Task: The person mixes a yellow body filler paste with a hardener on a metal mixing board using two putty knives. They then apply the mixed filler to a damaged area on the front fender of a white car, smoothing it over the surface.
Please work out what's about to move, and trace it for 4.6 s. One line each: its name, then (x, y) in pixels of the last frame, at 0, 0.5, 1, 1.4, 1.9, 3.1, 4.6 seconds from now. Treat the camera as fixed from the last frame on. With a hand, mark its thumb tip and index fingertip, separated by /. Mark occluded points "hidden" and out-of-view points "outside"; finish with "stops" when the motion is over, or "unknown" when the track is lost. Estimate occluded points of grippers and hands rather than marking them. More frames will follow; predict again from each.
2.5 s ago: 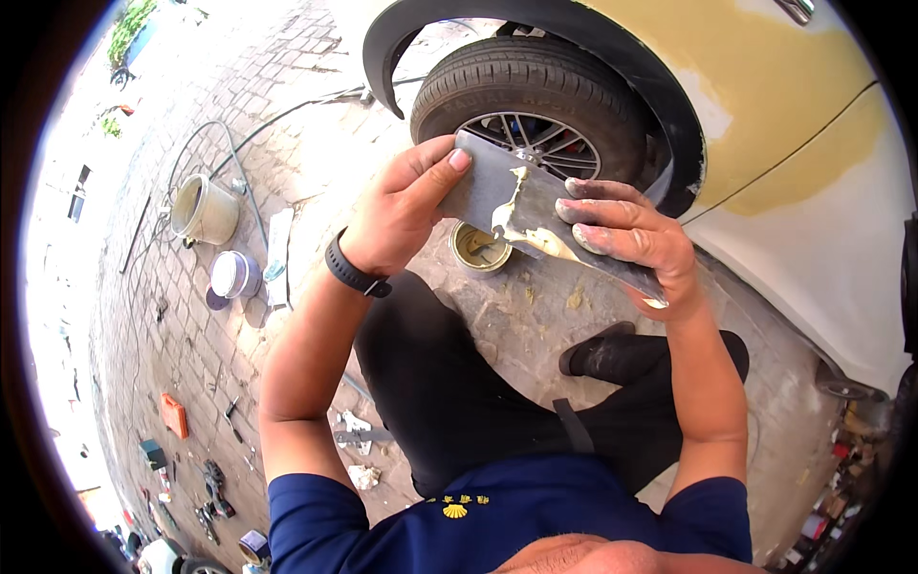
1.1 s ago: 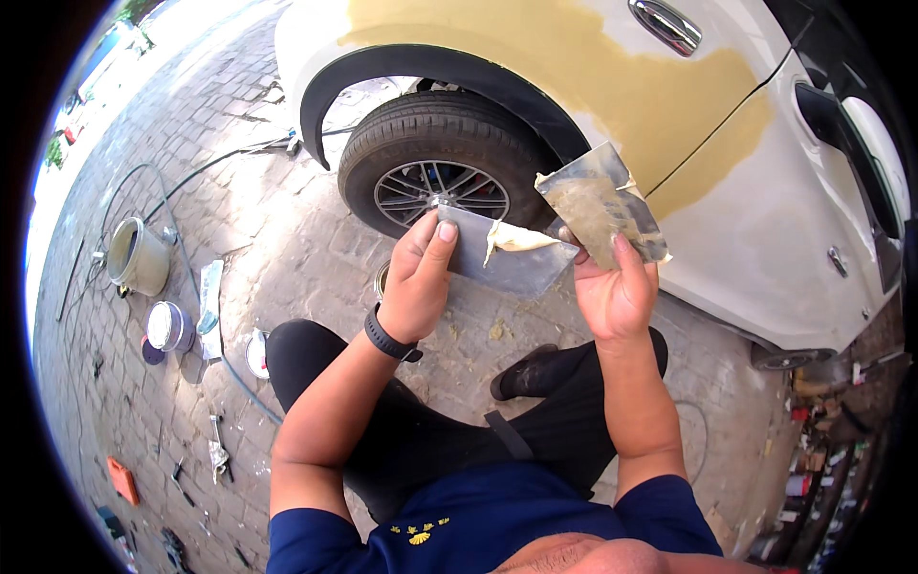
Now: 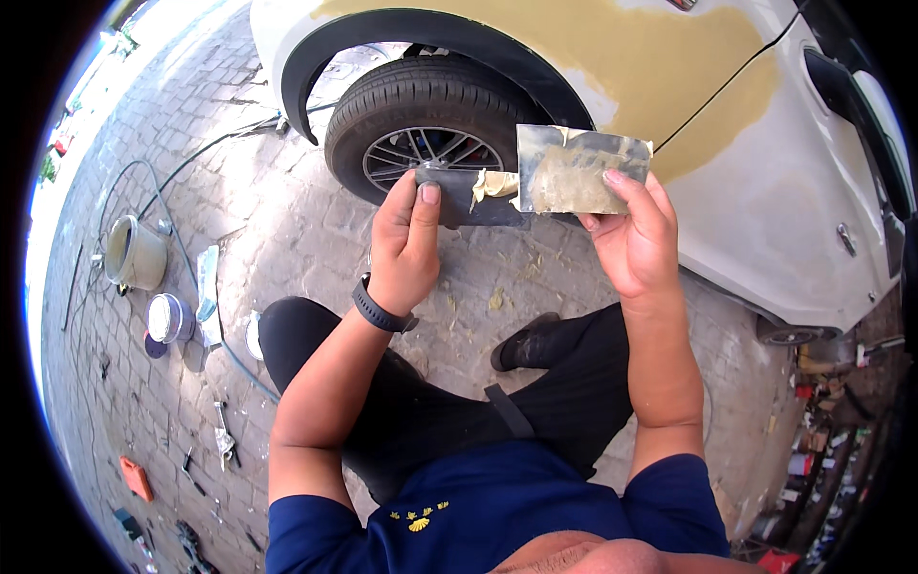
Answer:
gray metal putty knife: (472, 198) (491, 216) (486, 210) (451, 193) (491, 245) (319, 235) (343, 265)
filler-stained metal putty knife: (581, 171) (596, 165) (584, 216) (551, 181) (652, 195) (448, 220) (403, 269)
left hand: (432, 188)/(457, 185) (438, 196)/(460, 196) (429, 184)/(453, 189) (384, 170)/(412, 152) (441, 197)/(468, 194) (292, 238)/(299, 231) (325, 269)/(331, 258)
right hand: (622, 171)/(611, 150) (626, 171)/(622, 151) (581, 224)/(577, 204) (559, 204)/(562, 185) (622, 164)/(612, 185) (453, 224)/(450, 222) (411, 272)/(416, 266)

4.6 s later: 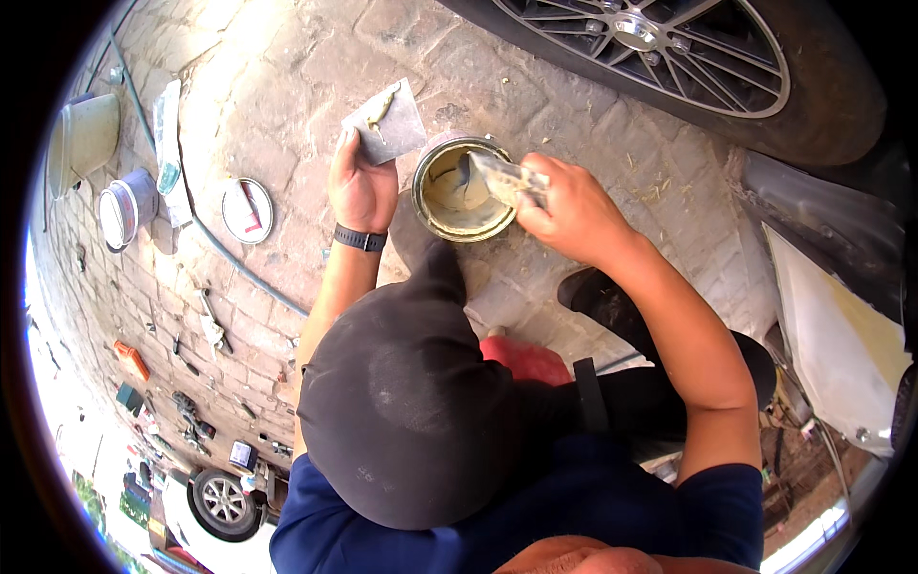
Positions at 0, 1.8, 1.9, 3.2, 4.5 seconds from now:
gray metal putty knife: (386, 123) (444, 119) (444, 115) (487, 98) (493, 92)
filler-stained metal putty knife: (508, 181) hidden hidden hidden (527, 135)
left hand: (350, 133)/(365, 108) (403, 120)/(419, 116) (405, 118)/(421, 114) (451, 99)/(455, 108) (453, 93)/(465, 91)
right hand: (524, 196)/(533, 182) (498, 184)/(504, 183) (498, 181)/(505, 181) (489, 186)/(488, 188) (547, 149)/(547, 149)

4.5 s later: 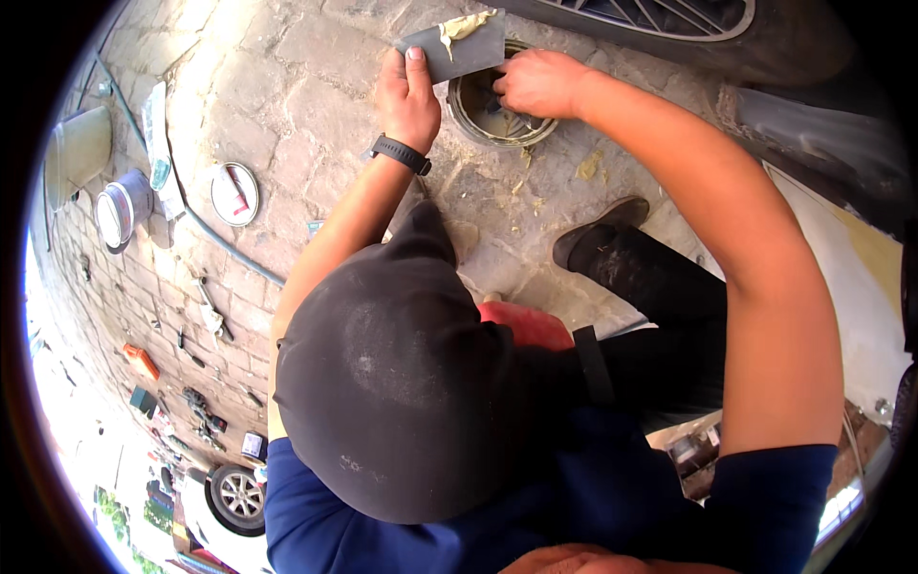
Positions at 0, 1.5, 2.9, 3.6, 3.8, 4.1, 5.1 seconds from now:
gray metal putty knife: (455, 46) (829, 493) (830, 365) (864, 304) (837, 356) (812, 350) (803, 347)
filler-stained metal putty knife: (501, 89) (848, 497) (873, 345) (851, 308) (845, 296) (841, 324) (846, 364)

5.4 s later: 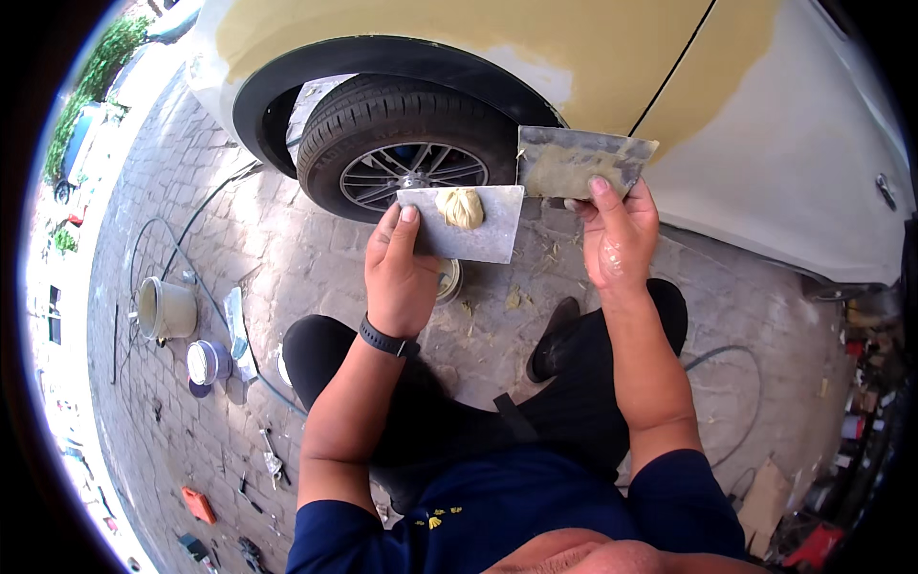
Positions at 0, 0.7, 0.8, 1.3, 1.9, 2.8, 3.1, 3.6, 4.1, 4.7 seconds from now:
gray metal putty knife: (459, 222) (448, 216) (441, 207) (433, 202) (460, 208) (491, 255) (459, 237) (443, 199) (488, 231) (508, 246)
filler-stained metal putty knife: (582, 164) (564, 210) (582, 181) (544, 191) (531, 203) (534, 220) (536, 210) (544, 221) (534, 218) (547, 209)
left hand: (405, 210)/(431, 196) (400, 208)/(426, 196) (401, 205)/(425, 187) (398, 216)/(414, 200) (423, 227)/(444, 211) (450, 230)/(467, 231) (423, 216)/(444, 219) (396, 204)/(417, 195) (484, 249)/(495, 222) (461, 224)/(476, 229)
right hand: (599, 179)/(601, 160) (579, 217)/(581, 188) (605, 193)/(599, 166) (557, 197)/(557, 177) (553, 195)/(543, 189) (549, 234)/(549, 223) (558, 222)/(560, 219) (558, 201)/(550, 202) (554, 201)/(542, 195) (565, 221)/(561, 211)

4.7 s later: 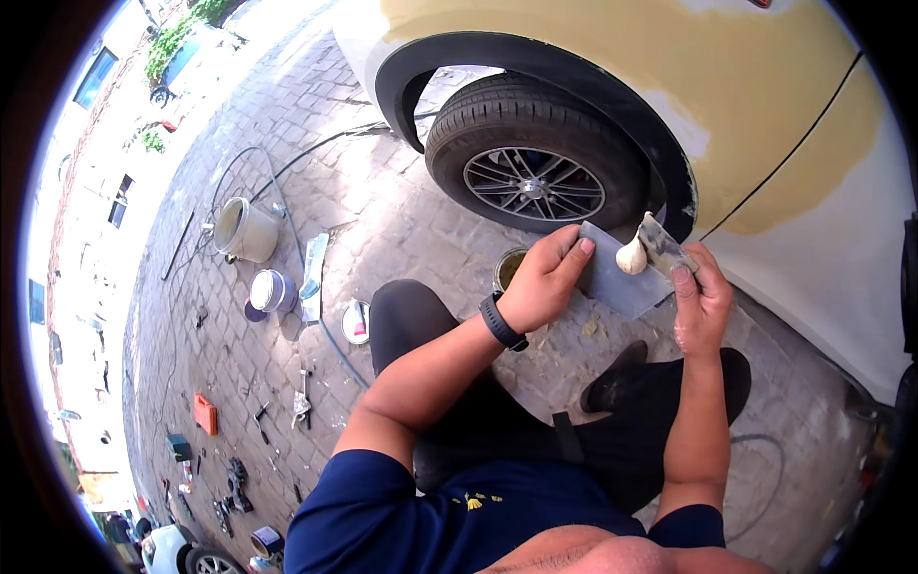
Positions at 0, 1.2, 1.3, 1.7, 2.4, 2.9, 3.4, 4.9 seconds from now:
gray metal putty knife: (622, 273) (625, 273) (630, 293) (619, 267) (589, 215) (216, 265) (216, 346) (529, 182)
filler-stained metal putty knife: (666, 250) (664, 256) (692, 249) (680, 255) (620, 242) (250, 255) (236, 331) (580, 205)
red and white hardener tube: (356, 321) (356, 321) (356, 321) (356, 321) (356, 321) (356, 321) (356, 321) (713, 250)
left hand: (590, 240)/(598, 249) (616, 287)/(632, 263) (614, 293)/(623, 281) (590, 242)/(589, 255) (580, 249)/(594, 236) (221, 288)/(219, 275) (227, 368)/(222, 353) (519, 225)/(527, 205)
right hand: (678, 265)/(676, 256) (688, 246)/(680, 233) (721, 248)/(715, 230) (690, 273)/(688, 259) (649, 235)/(637, 240) (453, 228)/(459, 247) (394, 343)/(388, 331) (750, 211)/(738, 208)

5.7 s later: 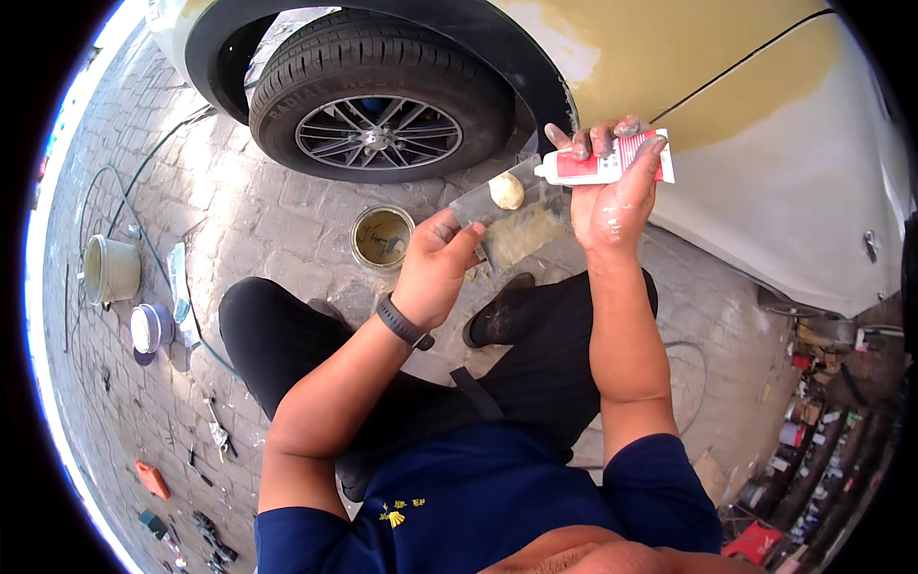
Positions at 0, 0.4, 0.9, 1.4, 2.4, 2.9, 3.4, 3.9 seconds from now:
gray metal putty knife: (491, 197) (508, 201) stops
red and white hardener tube: (605, 162) (611, 171) (597, 168) (586, 172) stops
left hand: (479, 222)/(492, 210) (499, 227)/(512, 213) stops
right hand: (655, 135)/(623, 132) (673, 145)/(633, 145) (669, 135)/(620, 148) (664, 135)/(610, 160) (644, 129)/(606, 170) (650, 128)/(612, 171) stops

